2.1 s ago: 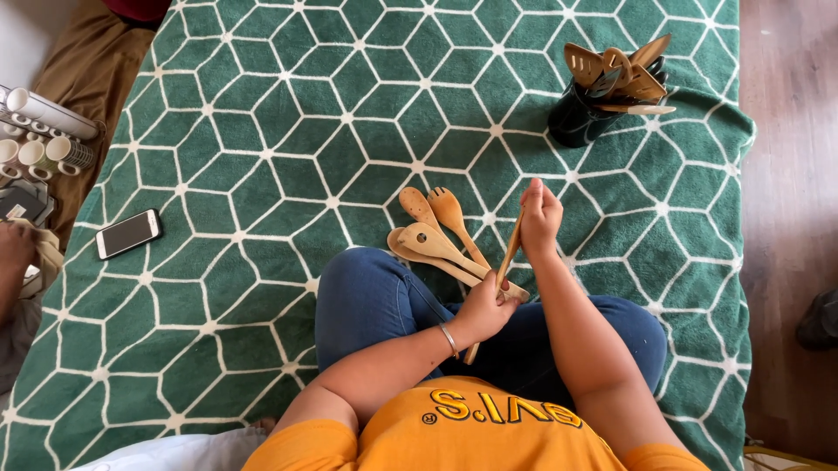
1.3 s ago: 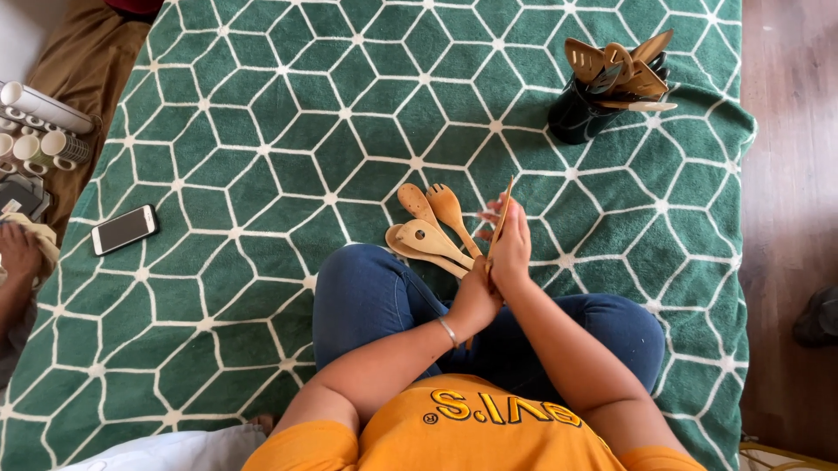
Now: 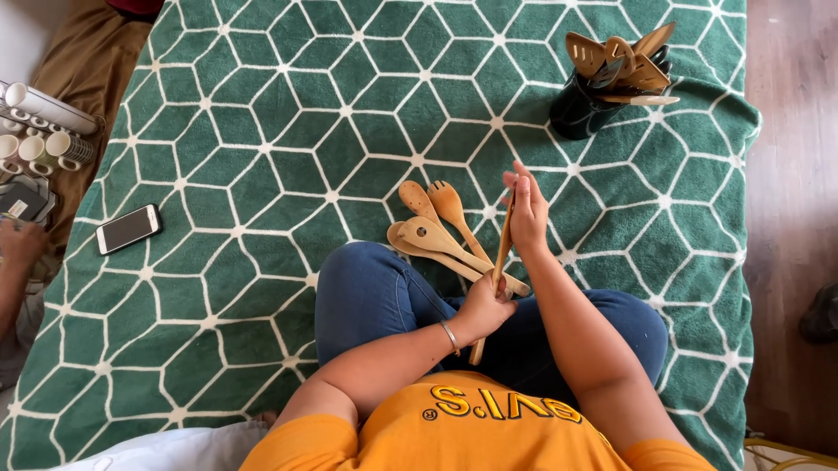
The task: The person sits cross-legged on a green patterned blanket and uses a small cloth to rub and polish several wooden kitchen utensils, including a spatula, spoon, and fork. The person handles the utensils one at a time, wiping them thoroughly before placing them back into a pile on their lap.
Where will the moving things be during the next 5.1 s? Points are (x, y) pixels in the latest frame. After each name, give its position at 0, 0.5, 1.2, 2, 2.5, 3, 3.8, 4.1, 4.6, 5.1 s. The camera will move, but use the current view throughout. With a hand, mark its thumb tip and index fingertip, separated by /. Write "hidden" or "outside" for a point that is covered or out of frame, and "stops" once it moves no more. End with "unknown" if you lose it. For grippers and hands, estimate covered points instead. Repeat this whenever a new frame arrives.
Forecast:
flat wooden spatula: (499, 268) (483, 272) (502, 267) (514, 252) (695, 162) (640, 96) (589, 33) stops
wooden spatula with round hole: (458, 254) (458, 254) (458, 254) (458, 254) (458, 254) (458, 254) (458, 254) (458, 254) (459, 269) (473, 297)
perforated wooden spoon: (423, 209) (423, 209) (423, 209) (423, 209) (423, 209) (423, 209) (423, 209) (423, 209) (465, 174) (490, 191)
wooden fork: (462, 226) (462, 226) (462, 226) (462, 226) (462, 226) (462, 226) (462, 226) (462, 226) (449, 231) (419, 183)
left hand: (513, 305)/(504, 292) (506, 293)/(499, 279) (511, 304)/(502, 291) (510, 297)/(499, 296) (526, 257)/(505, 202) (478, 226)/(465, 195) (467, 209)/(452, 179) (441, 203)/(430, 181) (437, 211)/(428, 190) (473, 228)/(462, 211)
right hand: (524, 180)/(519, 159) (465, 212)/(467, 177) (537, 173)/(520, 177) (562, 176)/(535, 208) (770, 141)/(767, 157) unknown

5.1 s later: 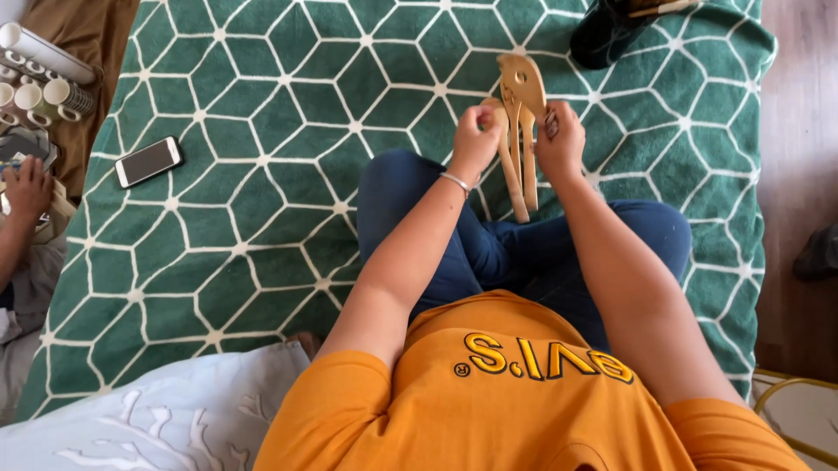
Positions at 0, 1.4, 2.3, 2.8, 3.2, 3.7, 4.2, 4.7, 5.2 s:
wooden spatula with round hole: (537, 115) (556, 213) outside outside outside outside outside outside outside
small red and white cloth: (550, 124) (540, 196) (516, 174) (511, 172) (498, 147) (491, 151) (520, 148) (516, 159) (529, 120)
left hand: (505, 122)/(492, 109) (562, 168)/(562, 167) (549, 80)/(546, 92) (524, 88)/(496, 38) (456, 51)/(443, 16) (421, 37)/(404, 17) (523, 86)/(526, 55) (441, 32)/(433, 0) (402, 37)/(381, 31)
right hand: (543, 119)/(547, 113) (512, 180)/(519, 178) (494, 141)/(496, 144) (489, 143)/(497, 140) (467, 158)/(478, 157) (462, 166)/(466, 161) (496, 141)/(503, 134) (490, 137)/(484, 138) (540, 90)/(521, 98)

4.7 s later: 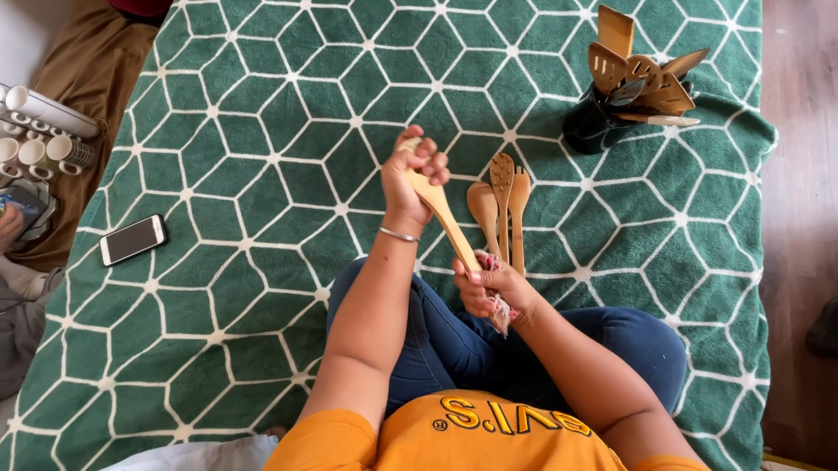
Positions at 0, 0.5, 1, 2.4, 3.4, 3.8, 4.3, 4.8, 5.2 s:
wooden spatula with round hole: (452, 229) (444, 206) (450, 210) (437, 219) (465, 197) (474, 196) (506, 222) (486, 188) (486, 181)
small red and white cloth: (496, 298) (513, 248) (513, 274) (485, 272) (485, 276) (486, 294) (496, 297) (506, 300) (507, 299)
left hand: (422, 163)/(415, 131) (384, 157)/(364, 151) (392, 149)/(375, 143) (402, 155)/(389, 129) (467, 154)/(474, 192) (482, 175)/(483, 196) (530, 206)/(513, 195) (511, 218)/(483, 230) (515, 184)/(500, 194)
right hand: (469, 275)/(464, 270) (525, 221)/(505, 223) (541, 230)/(519, 258) (455, 298)/(467, 286) (493, 228)/(488, 248) (479, 243)/(470, 273) (491, 224)/(479, 248) (488, 244)/(471, 268) (499, 222)/(497, 244)

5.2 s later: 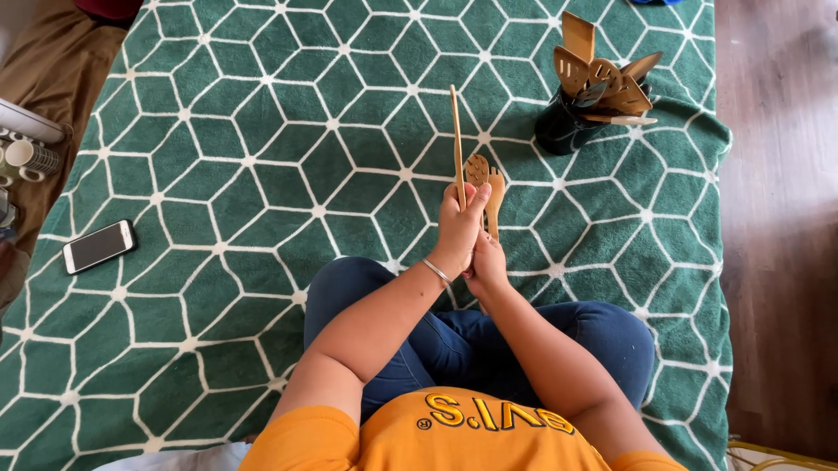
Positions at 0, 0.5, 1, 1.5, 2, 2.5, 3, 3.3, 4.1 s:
wooden spatula with round hole: (461, 183) (491, 199) (474, 184) (414, 177) (458, 183) (494, 207) (505, 266) (483, 273) (482, 275)
small red and white cloth: (484, 299) (485, 298) (465, 274) (457, 261) (473, 280) (529, 226) hidden hidden hidden
left hand: (488, 185)/(474, 196) (513, 195)/(481, 224) (492, 174)/(481, 212) (419, 162)/(438, 197) (458, 162)/(467, 192) (505, 213)/(496, 207) (515, 268)/(508, 268) (500, 277)/(489, 278) (496, 280)/(486, 282)
right hand: (475, 224)/(473, 245) (472, 246)/(455, 268) (487, 228)/(476, 248) (472, 229)/(466, 221) (485, 223)/(466, 233) (564, 196)/(560, 191) (536, 184)/(534, 167) (506, 193)/(500, 180) (494, 201)/(485, 196)

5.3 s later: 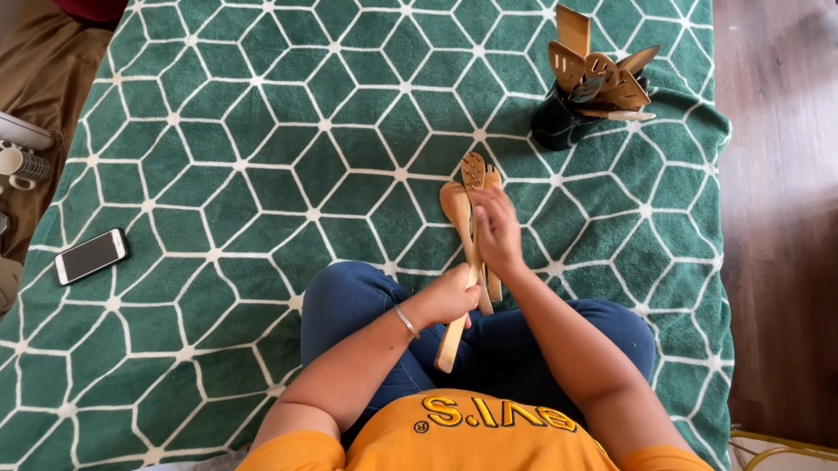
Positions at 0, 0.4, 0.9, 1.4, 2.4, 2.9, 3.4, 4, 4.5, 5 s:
wooden spatula with round hole: (469, 281) (473, 288) (471, 286) (465, 288) (467, 294) (469, 298) (473, 291) (477, 299) (486, 275) (509, 279)
small red and white cloth: hidden hidden hidden hidden hidden hidden hidden hidden (521, 249) (575, 200)
left hand: (483, 292)/(475, 293) (488, 298)/(472, 300) (483, 297)/(474, 295) (476, 297)/(470, 293) (480, 299)/(478, 291) (484, 301)/(479, 287) (484, 296)/(475, 280) (488, 314)/(475, 295) (493, 262)/(498, 284) (508, 284)/(494, 304)
right hand: (478, 207)/(471, 196) (481, 201)/(473, 195) (472, 209)/(463, 196) (459, 224)/(446, 212) (463, 223)/(454, 208) (466, 217)/(453, 200) (492, 201)/(487, 182) (485, 201)/(469, 197) (543, 185)/(479, 190) (598, 174)/(564, 192)

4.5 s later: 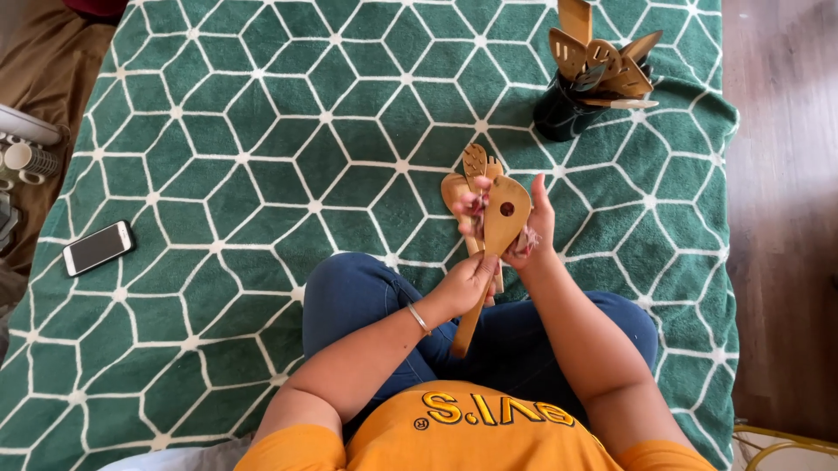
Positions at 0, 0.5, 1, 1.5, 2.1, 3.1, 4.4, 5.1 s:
wooden spatula with round hole: (487, 266) (511, 270) (501, 259) (511, 243) (505, 229) (474, 227) (403, 217) (444, 219)
small red and white cloth: (522, 239) (578, 189) (533, 232) (538, 225) (502, 235) (483, 239) (479, 273) (466, 244)
left hand: (495, 252)/(500, 275) (510, 274)/(496, 295) (504, 264)/(495, 285) (502, 255)/(499, 274) (497, 263)/(487, 275) (463, 218)/(429, 185) (306, 163)/(343, 142) (439, 174)/(435, 164)
right hand: (545, 174)/(480, 179) (602, 163)/(567, 181) (541, 190)/(521, 199) (576, 186)/(523, 194) (496, 197)/(498, 201) (452, 232)/(464, 243) (470, 225)/(447, 238) (435, 244)/(451, 255)

